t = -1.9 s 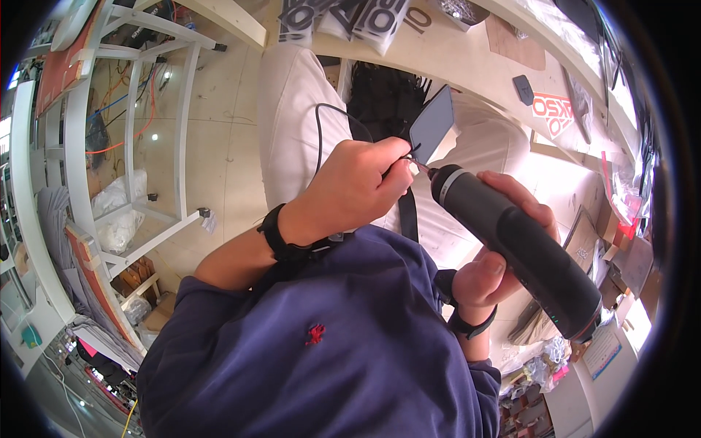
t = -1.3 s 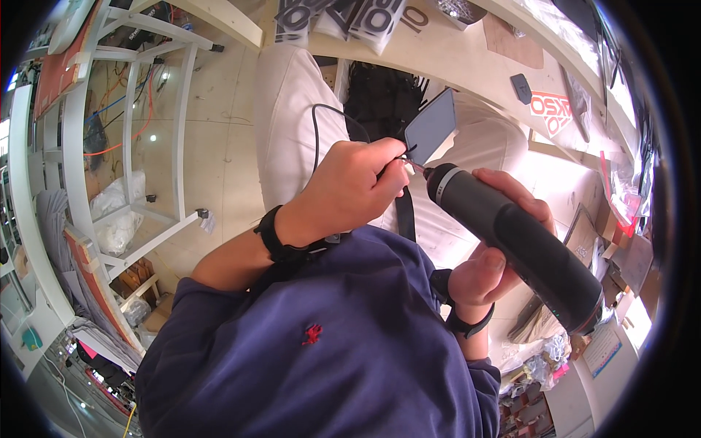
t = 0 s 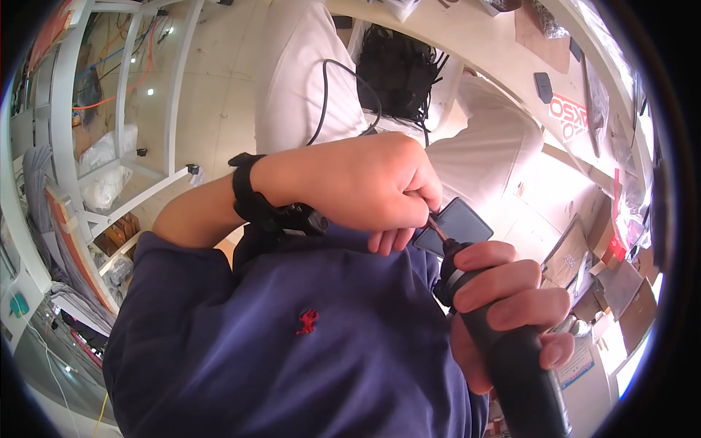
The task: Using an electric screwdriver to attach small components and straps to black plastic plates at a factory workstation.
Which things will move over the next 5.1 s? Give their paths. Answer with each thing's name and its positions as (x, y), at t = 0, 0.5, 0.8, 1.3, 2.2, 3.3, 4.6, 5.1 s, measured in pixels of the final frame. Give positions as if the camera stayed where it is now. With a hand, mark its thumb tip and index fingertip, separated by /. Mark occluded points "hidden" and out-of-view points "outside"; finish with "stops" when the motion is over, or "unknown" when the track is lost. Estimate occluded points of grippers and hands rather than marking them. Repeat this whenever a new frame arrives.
black electric screwdriver: (508, 339) (473, 349) (459, 354) (454, 355) (450, 356) (463, 342) (529, 256) (554, 223)
black tag with strap: (457, 227) (426, 253) (420, 266) (418, 267) (415, 272) (410, 269) (421, 215) hidden
left hand: (414, 210)/(416, 227) (402, 232)/(383, 248) (398, 242)/(373, 255) (399, 246)/(373, 259) (400, 249)/(374, 265) (406, 236)/(386, 251) (406, 190)/(385, 204) (565, 46)/(558, 46)
right hand: (462, 398)/(558, 364) (431, 410)/(504, 387) (420, 415)/(479, 397) (413, 411)/(466, 392) (416, 409)/(457, 376) (429, 380)/(466, 351) (513, 297)/(552, 228) (550, 232)/(563, 193)

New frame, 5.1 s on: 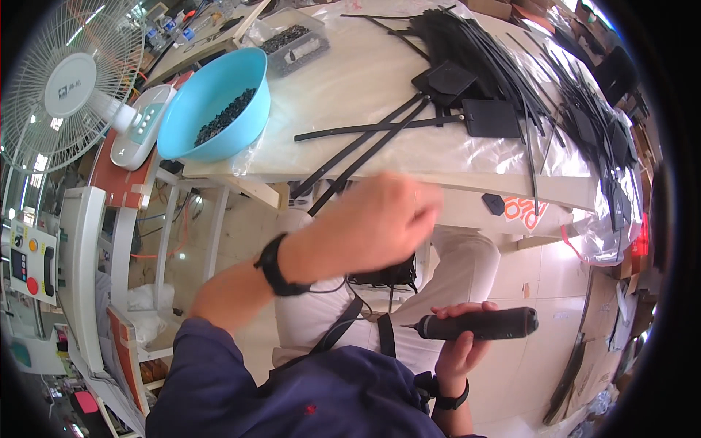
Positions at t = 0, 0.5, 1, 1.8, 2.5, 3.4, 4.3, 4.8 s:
black electric screwdriver: (478, 325) (483, 318) (506, 377) (461, 393) (450, 392) (494, 360) (491, 385) (481, 385)
black tag with strap: (450, 80) (448, 73) (442, 259) (436, 279) (439, 302) hidden hidden hidden
black tag with strap: (492, 118) (492, 118) (492, 118) (492, 118) (492, 118) (485, 116) (437, 261) (440, 268)
left hand: (426, 213)/(426, 213) (417, 90)/(411, 83) (407, 295)/(422, 287) (402, 312)/(409, 306) (397, 313)/(408, 307) (449, 116)/(445, 111) (408, 302)/(414, 292) (411, 307)/(413, 307)
right hand: (469, 334)/(486, 299) (458, 324)/(486, 291) (491, 421)/(565, 365) (429, 432)/(507, 406) (417, 430)/(480, 410) (452, 379)/(506, 335) (465, 422)/(549, 367) (446, 426)/(519, 375)

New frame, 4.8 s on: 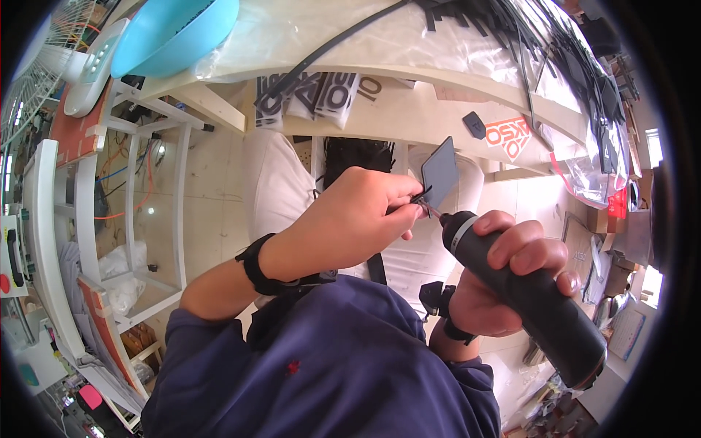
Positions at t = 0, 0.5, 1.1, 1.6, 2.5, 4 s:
black electric screwdriver: (526, 292) (518, 309) (513, 301) (537, 253) (545, 275) (489, 300)
black tag with strap: (439, 172) (453, 188) (453, 194) hidden hidden hidden
black tag with strap: outside outside outside outside (412, 76) (426, 174)
left hand: (413, 213)/(413, 215) (411, 215)/(422, 206) (411, 216)/(414, 219) (437, 104)/(426, 99) (373, 102)/(375, 123) (393, 214)/(398, 217)
right hand: (491, 349)/(564, 278) (465, 363)/(555, 306) (457, 345)/(538, 292) (512, 277)/(549, 228) (522, 308)/(569, 237) (444, 349)/(519, 277)

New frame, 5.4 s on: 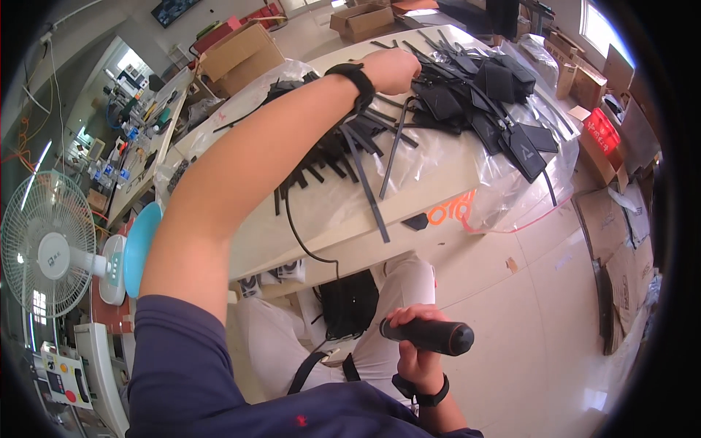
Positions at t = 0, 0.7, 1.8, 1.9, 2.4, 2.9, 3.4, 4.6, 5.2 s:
black electric screwdriver: (427, 333) (431, 309) (397, 349) (386, 353) (371, 354) (349, 347) (315, 345) (278, 379) (269, 390)
bunch of black tags with straps: (444, 93) (433, 98) (267, 78) (250, 105) (254, 163) (239, 219) (241, 224) (241, 224) hidden
pair of black tags with straps: hidden hidden hidden hidden hidden (236, 226) (234, 228) (250, 309) (276, 322)
left hand: (399, 79)/(412, 76) (405, 74)/(420, 67) (223, 3)/(220, 9) (206, 24)/(207, 33) (192, 189)/(187, 183) (217, 253)/(216, 231) (217, 250)/(214, 243) (252, 340)/(265, 348) (279, 356)/(292, 346)
right hand: (394, 340)/(422, 313) (402, 318)/(422, 290) (372, 360)/(387, 331) (363, 363)/(377, 334) (350, 365)/(354, 343) (328, 358)/(335, 328) (302, 365)/(319, 309) (277, 412)/(285, 341) (277, 429)/(264, 377)

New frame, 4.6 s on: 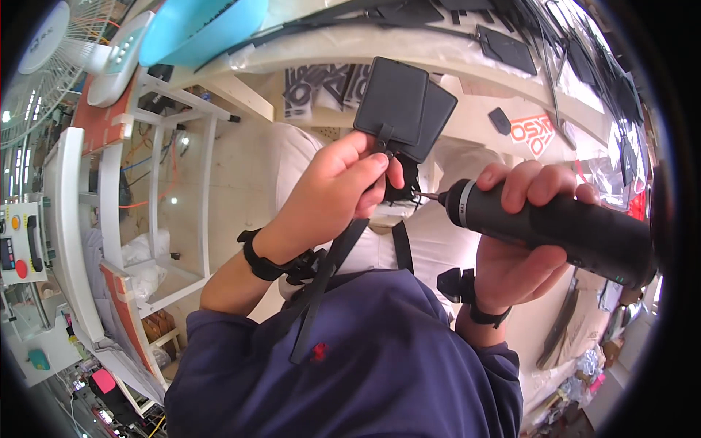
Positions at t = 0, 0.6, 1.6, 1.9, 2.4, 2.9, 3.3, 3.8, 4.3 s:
black electric screwdriver: (548, 227) (531, 245) (501, 273) (499, 275) (491, 264) (501, 246) (497, 246) (466, 275) (457, 301)
pair of black tags with straps: (403, 107) (421, 141) (428, 135) (436, 138) (442, 143) (421, 146) (420, 143) (433, 159) (448, 206)
left hand: (381, 156)/(396, 174) (407, 194)/(422, 185) (411, 198)/(416, 187) (412, 197)/(421, 191) (412, 195)/(421, 191) (407, 188)/(416, 190) (407, 187)/(411, 190) (405, 191)/(410, 188) (400, 221)/(403, 221)
right hand: (559, 285)/(592, 173) (531, 319)/(585, 217) (463, 330)/(542, 256) (459, 325)/(537, 259) (448, 318)/(527, 243) (476, 316)/(551, 228) (464, 311)/(539, 228) (432, 324)/(506, 291) (422, 357)/(488, 329)

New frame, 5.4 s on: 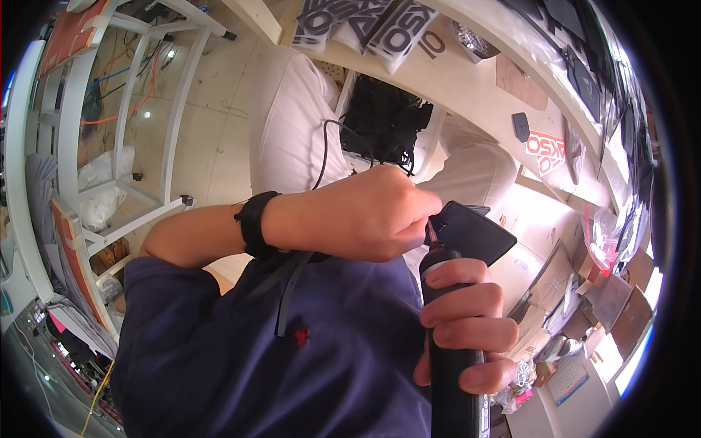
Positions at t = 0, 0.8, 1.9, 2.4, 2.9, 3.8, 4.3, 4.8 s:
black electric screwdriver: (457, 345) (536, 287) (578, 322) (563, 336) (543, 336) (562, 298) (576, 332) (563, 337)
black tag with strap: (583, 84) (583, 84) (525, 180) (513, 177) (512, 189) hidden hidden hidden
black tag with strap: hidden outside outside outside outside outside (491, 96) (487, 162)
left hand: (415, 221)/(415, 220) (425, 130)/(433, 123) (496, 199)/(497, 199) (469, 198)/(469, 204) (463, 197)/(465, 199) outside (457, 104)/(458, 108) (451, 192)/(457, 193)
right hand: (402, 386)/(464, 386) (500, 297)/(547, 258) (556, 354)/(608, 312) (519, 373)/(590, 328) (492, 368)/(571, 327) (534, 312)/(579, 271) (545, 344)/(601, 314) (514, 378)/(593, 326)

